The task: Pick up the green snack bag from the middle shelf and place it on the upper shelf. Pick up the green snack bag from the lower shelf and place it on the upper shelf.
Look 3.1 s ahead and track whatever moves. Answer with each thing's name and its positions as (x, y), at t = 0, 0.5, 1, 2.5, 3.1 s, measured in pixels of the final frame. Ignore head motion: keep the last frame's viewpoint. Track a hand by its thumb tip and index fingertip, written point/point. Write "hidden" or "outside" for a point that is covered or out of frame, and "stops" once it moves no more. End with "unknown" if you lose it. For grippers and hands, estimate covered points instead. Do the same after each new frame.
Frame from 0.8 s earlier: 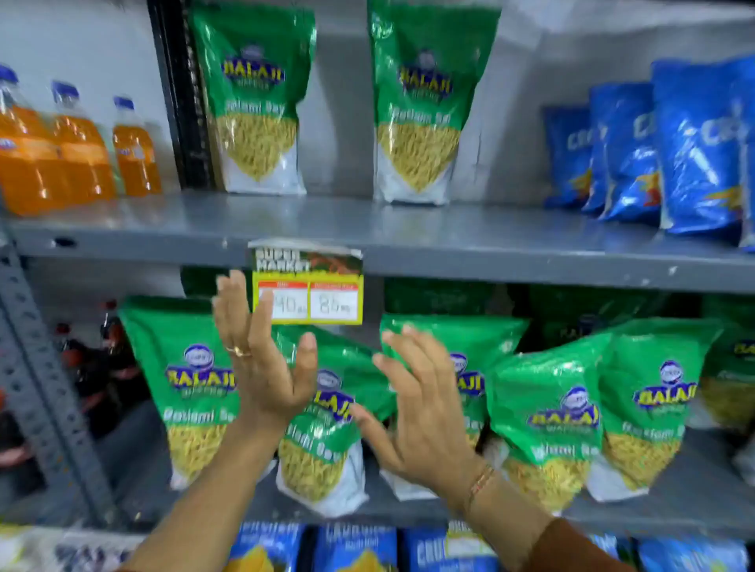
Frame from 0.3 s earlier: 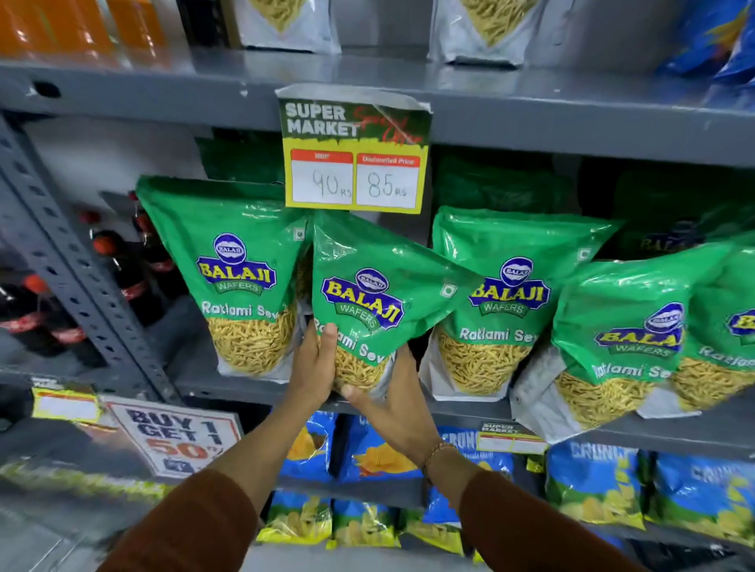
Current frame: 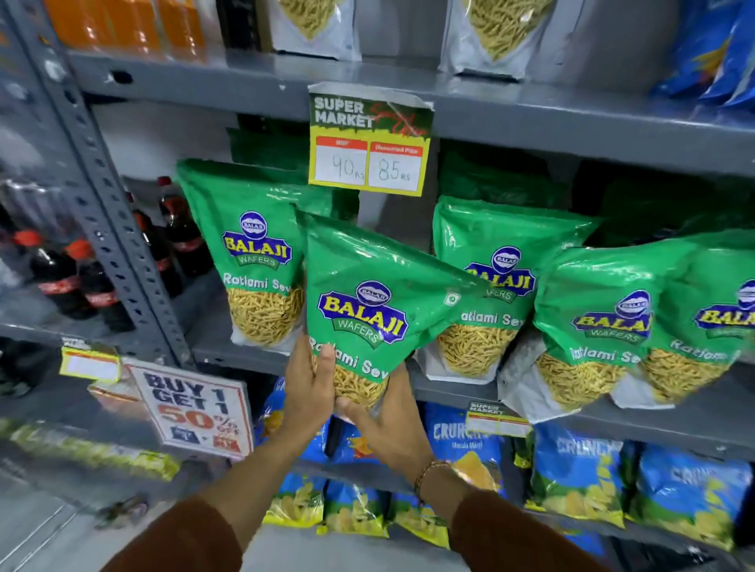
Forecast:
green Balaji Ratlami Sev bag: (363, 316) outside outside (352, 39) (352, 39)
green Balaji Ratlami Sev bag: (596, 330) (596, 330) hidden (597, 333) outside
left hand: (331, 339)/(333, 323) outside outside (594, 380)/(532, 347) outside

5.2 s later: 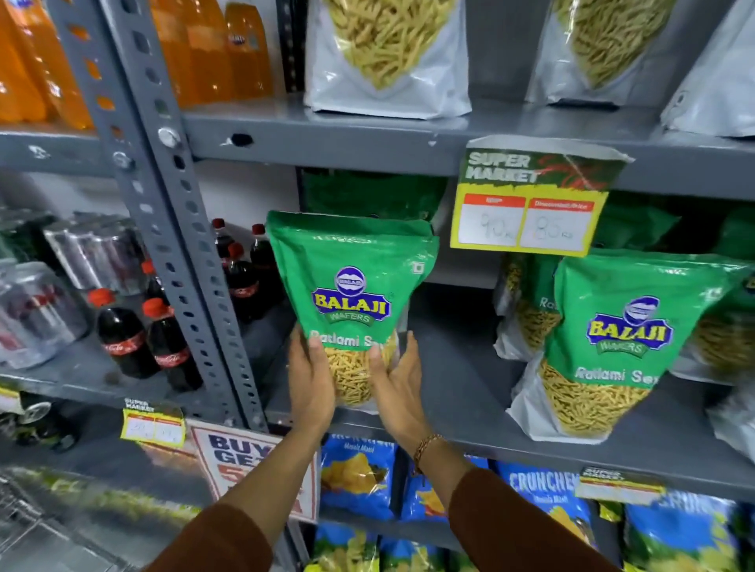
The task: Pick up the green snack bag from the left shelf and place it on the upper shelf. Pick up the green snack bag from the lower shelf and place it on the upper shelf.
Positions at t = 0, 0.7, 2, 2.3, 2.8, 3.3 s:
green Balaji Ratlami Sev bag: (352, 313) (379, 316) hidden hidden hidden hidden
green Balaji Ratlami Sev bag: (613, 346) (603, 336) (553, 343) stops
left hand: (311, 334)/(308, 320) (556, 364)/(552, 357) outside outside outside outside
right hand: (372, 347)/(405, 326) (610, 376)/(611, 354) outside outside outside outside

